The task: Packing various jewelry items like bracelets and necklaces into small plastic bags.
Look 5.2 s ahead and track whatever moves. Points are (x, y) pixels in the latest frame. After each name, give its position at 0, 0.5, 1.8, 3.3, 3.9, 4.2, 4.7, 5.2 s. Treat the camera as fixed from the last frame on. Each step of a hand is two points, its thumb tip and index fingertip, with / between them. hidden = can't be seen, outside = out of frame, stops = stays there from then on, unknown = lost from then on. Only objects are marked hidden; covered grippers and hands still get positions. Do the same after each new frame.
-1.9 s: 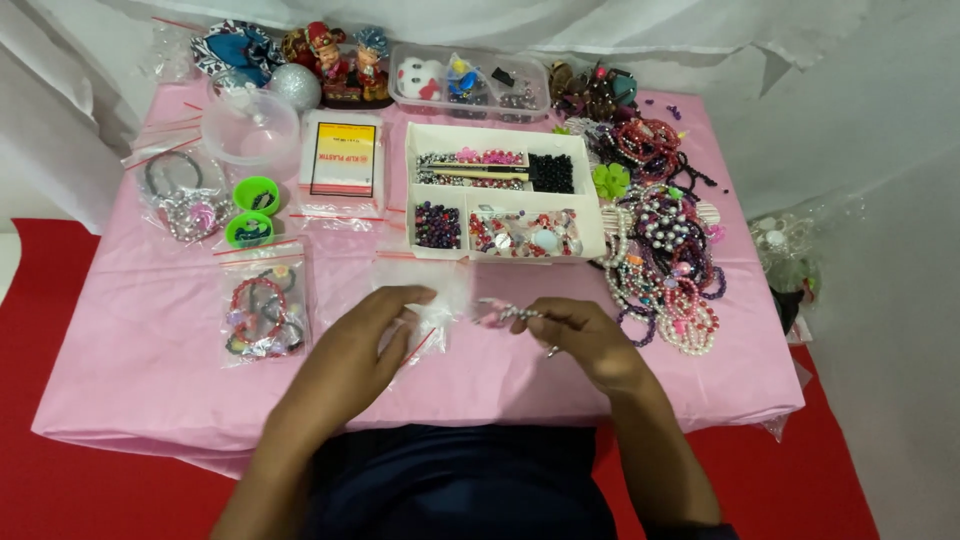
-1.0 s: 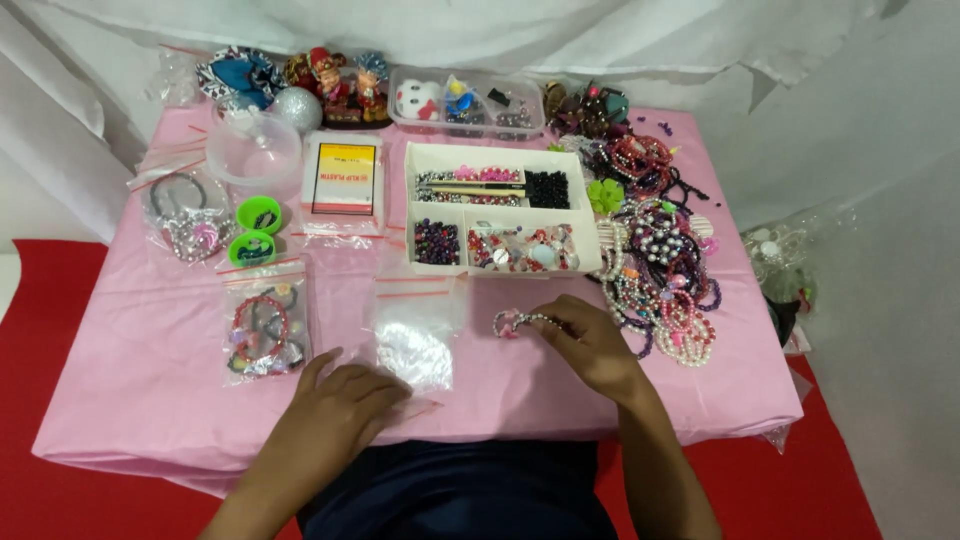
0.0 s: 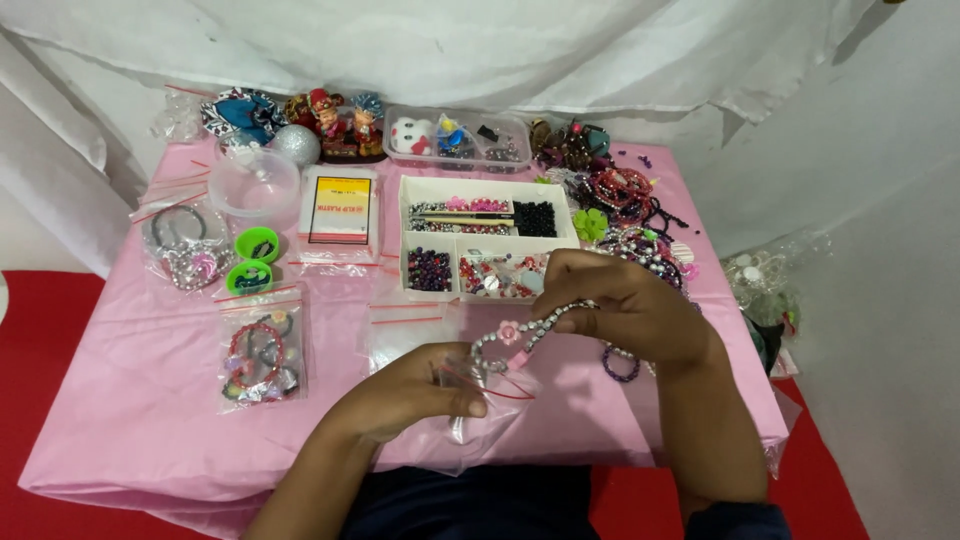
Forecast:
silver bead necklace with pink charms: (513, 339) (506, 345) (471, 330) (479, 341) (472, 365) (475, 358) (464, 358) (465, 352)
small clear zip bag: (483, 405) (487, 399) (430, 386) (482, 381) (477, 380) (473, 377) (462, 367) (460, 363)
left hand: (487, 407)/(507, 375) (497, 382)/(500, 375) (446, 344)/(446, 354) (478, 359)/(489, 358) (480, 350)/(491, 348) (474, 348)/(487, 350) (462, 333)/(479, 333) (462, 332)/(482, 338)
right hand: (560, 324)/(530, 312) (534, 324)/(516, 324) (533, 276)/(513, 272) (509, 281)/(483, 276) (489, 306)/(454, 307) (497, 307)/(482, 290) (494, 326)/(491, 318) (482, 329)/(482, 318)

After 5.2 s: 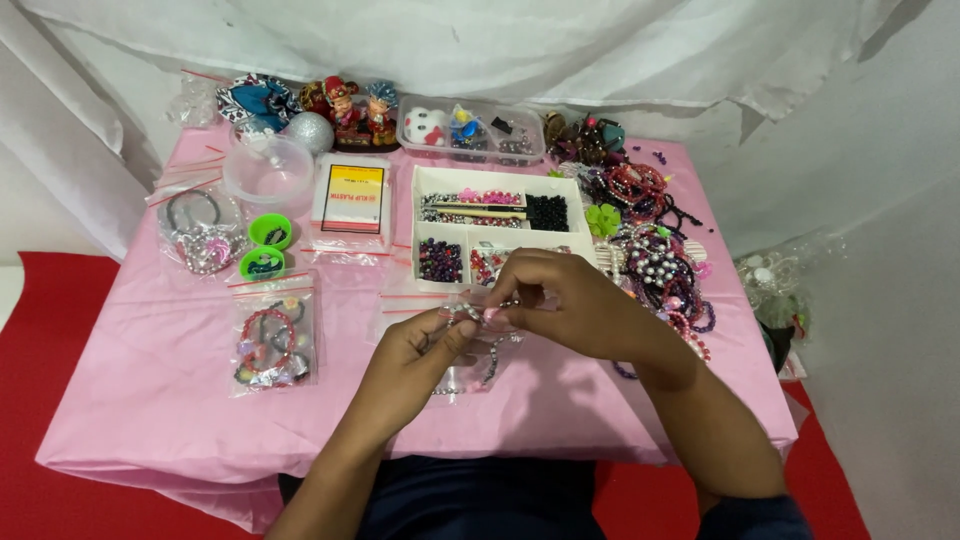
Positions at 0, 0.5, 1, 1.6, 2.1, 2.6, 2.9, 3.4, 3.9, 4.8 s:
silver bead necklace with pink charms: (475, 342) (479, 359) (472, 336) (479, 348) (481, 322) (484, 324) (482, 336) (481, 329) (475, 339) (468, 343)
small clear zip bag: (470, 353) (473, 366) (464, 350) (469, 353) (478, 315) (484, 314) (482, 330) (482, 326) (478, 332) (474, 336)
left hand: (473, 322)/(492, 329) (487, 342)/(505, 342) (458, 308)/(483, 301) (467, 312)/(493, 307) (430, 309)/(439, 273) (436, 333)/(425, 334) (443, 336)/(441, 333) (441, 335)/(439, 319) (479, 367)/(483, 322) (484, 370)/(480, 327)
right hand: (493, 319)/(494, 308) (486, 325)/(484, 314) (504, 299)/(494, 276) (491, 314)/(482, 310) (518, 298)/(506, 296) (544, 312)/(544, 299) (542, 327)/(532, 316) (534, 338)/(514, 319) (530, 341)/(519, 329) (515, 346)/(507, 343)

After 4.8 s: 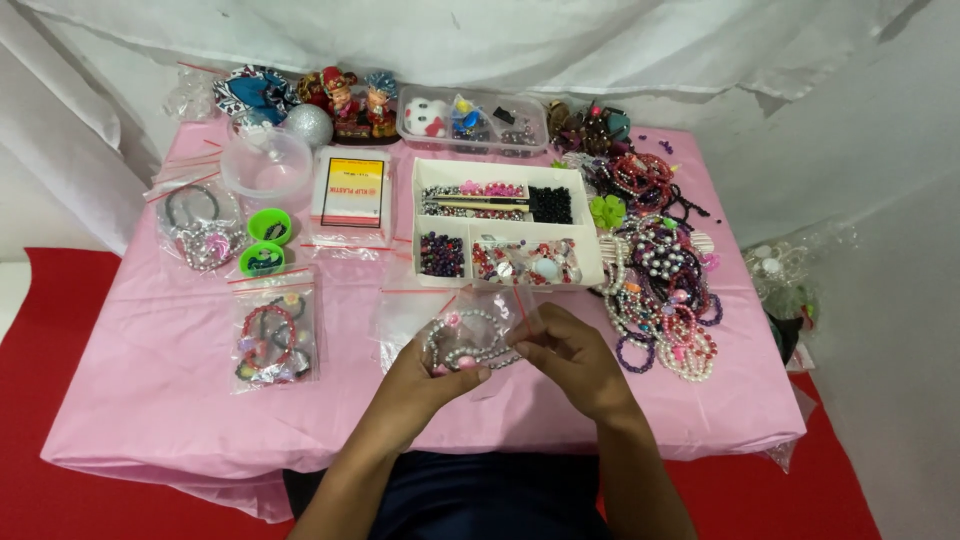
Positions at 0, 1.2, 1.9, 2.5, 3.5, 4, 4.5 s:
silver bead necklace with pink charms: (471, 341) (482, 343) (515, 355) (497, 356) (493, 327) (481, 368) (469, 350)
small clear zip bag: (477, 333) (485, 334) (509, 341) (488, 336) (493, 312) (481, 352) (477, 353)
left hand: (488, 368)/(483, 324) (460, 345)/(457, 328) (509, 374)/(520, 352) (492, 339)/(490, 334) (501, 369)/(487, 339) (445, 319)/(449, 321) (457, 332)/(456, 336)
right hand: (519, 343)/(511, 340) (534, 343)/(516, 323) (541, 310)/(529, 307) (526, 321)/(515, 296) (501, 362)/(506, 333) (491, 391)/(494, 363) (509, 365)/(523, 322)

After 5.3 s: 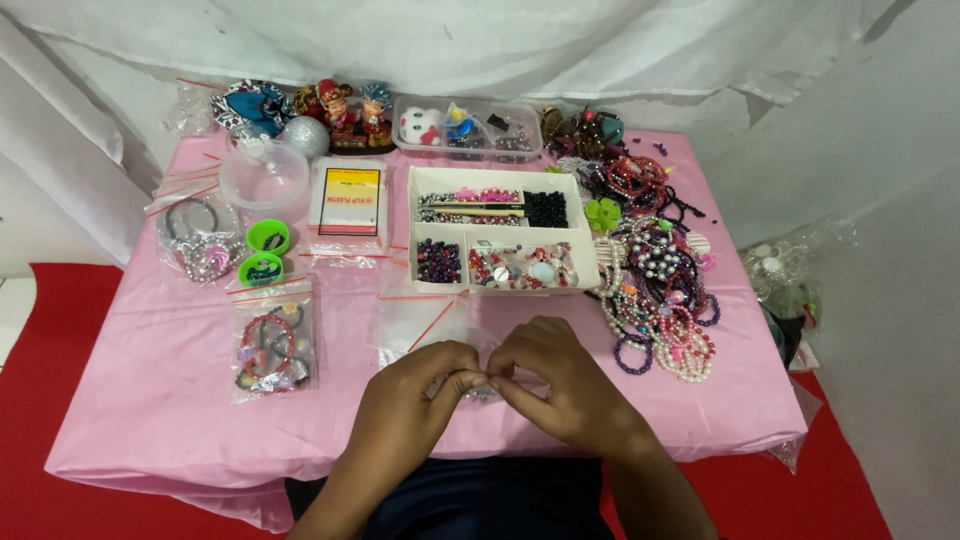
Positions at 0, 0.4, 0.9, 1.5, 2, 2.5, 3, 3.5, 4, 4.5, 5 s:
silver bead necklace with pink charms: (480, 390) (480, 385) (347, 339) (469, 348) (480, 351) (443, 384) (297, 355) (279, 348) (294, 339) (273, 350) (273, 350)
small clear zip bag: (480, 387) (481, 381) (353, 330) (461, 329) (480, 341) (439, 371) (289, 346) (272, 340) (282, 334) (273, 338) (273, 338)
small clear zip bag: (420, 321) (420, 321) (420, 321) (420, 321) (420, 321) (420, 321) (420, 321) (420, 321) (420, 321) (420, 321) (458, 341)
left hand: (479, 373)/(475, 378) (464, 362)/(468, 363) (340, 324)/(339, 326) (414, 333)/(425, 300) (461, 387)/(445, 319) (412, 409)/(407, 350) (235, 342)/(250, 328) (241, 335)/(226, 323) (276, 340)/(271, 305) (318, 354)/(321, 329) (431, 376)/(441, 366)
right hand: (493, 381)/(495, 383) (505, 386)/(510, 386) (554, 368)/(559, 377) (494, 366)/(488, 372) (504, 351)/(500, 346) (461, 377)/(459, 382) (325, 335)/(331, 339) (305, 337)/(314, 338) (365, 331)/(368, 324) (462, 371)/(467, 345) (497, 345)/(498, 361)

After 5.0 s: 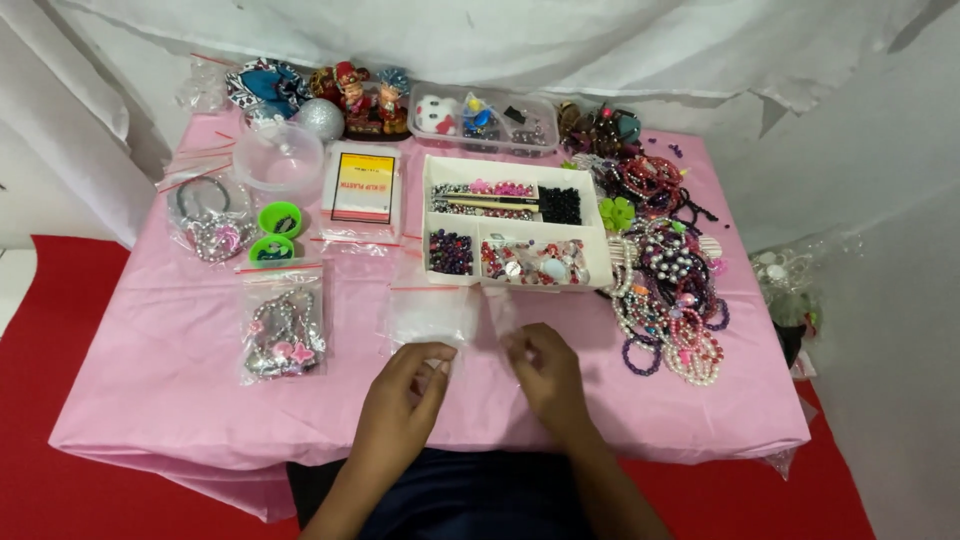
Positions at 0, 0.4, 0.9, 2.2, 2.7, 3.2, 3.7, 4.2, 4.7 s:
small clear zip bag: (473, 333) (494, 368) (503, 373) (507, 392) (508, 385) (497, 364) (524, 381) (508, 360) (501, 394)
left hand: (444, 367)/(453, 358) (465, 348)/(483, 338) (493, 368)/(472, 382) (506, 391)/(502, 393) (503, 391)/(508, 382) (471, 367)/(462, 373) (532, 420)/(519, 419) (455, 362)/(434, 382) (498, 426)/(518, 361)
right hand: (509, 339)/(509, 355) (508, 379)/(499, 391) (550, 368)/(539, 367) (503, 388)/(502, 370) (499, 384)/(479, 376) (520, 369)/(523, 360) (514, 382)/(496, 354) (535, 386)/(527, 346) (508, 393)/(509, 403)

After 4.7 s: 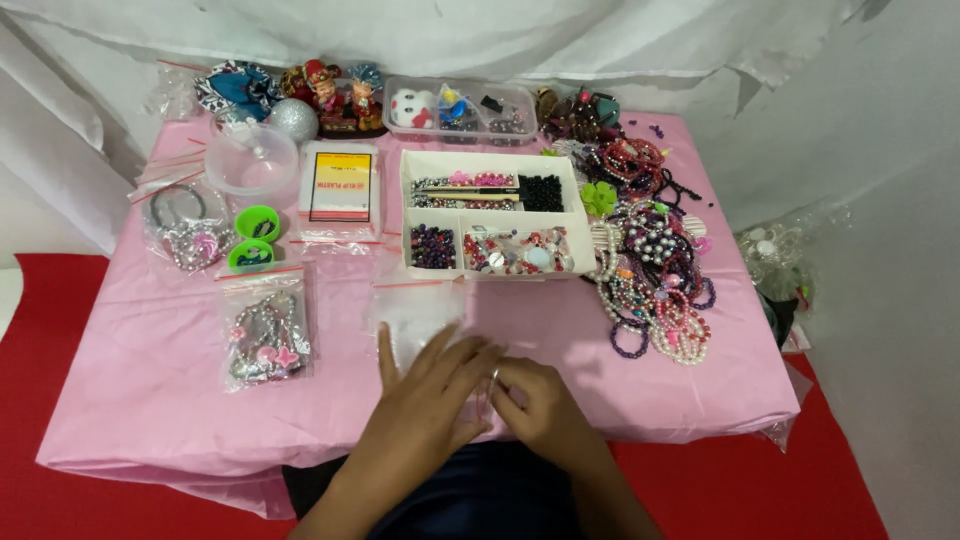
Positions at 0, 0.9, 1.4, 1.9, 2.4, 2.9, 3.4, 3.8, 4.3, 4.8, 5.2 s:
small clear zip bag: (483, 387) (441, 316) (413, 342) stops
white pearl bracelet: (605, 258) (605, 258) (622, 266) (688, 265) (631, 290) (625, 317) (632, 333) stops
red and pink bead necklace: (677, 316) (677, 316) (677, 316) (677, 316) (668, 312) (695, 274) (727, 240) (723, 250) (702, 273) (739, 255) (677, 252)
tangled bunch of bead bracelets: (633, 295) (633, 295) (633, 295) (633, 295) (633, 295) (677, 287) (690, 263) (676, 268) (660, 292) (653, 297) (665, 294)
left hand: (484, 419)/(499, 353) (444, 352)/(432, 290) (561, 427)/(566, 411) (607, 344)/(601, 316) (616, 299)/(606, 298) (610, 324)/(604, 312) (671, 288)/(648, 243) (650, 268)/(647, 271) (626, 292)/(623, 288) (604, 308)/(601, 285) (648, 280)/(645, 273)
right hand: (493, 386)/(494, 396) (594, 317)/(576, 308) (605, 270)/(616, 265) (691, 242)/(681, 248) (638, 332)/(664, 297) (687, 290)/(683, 265) (720, 252)/(719, 227) (712, 256)/(703, 246) (703, 268)/(686, 255) (750, 230)/(741, 218) (741, 221)/(720, 195)

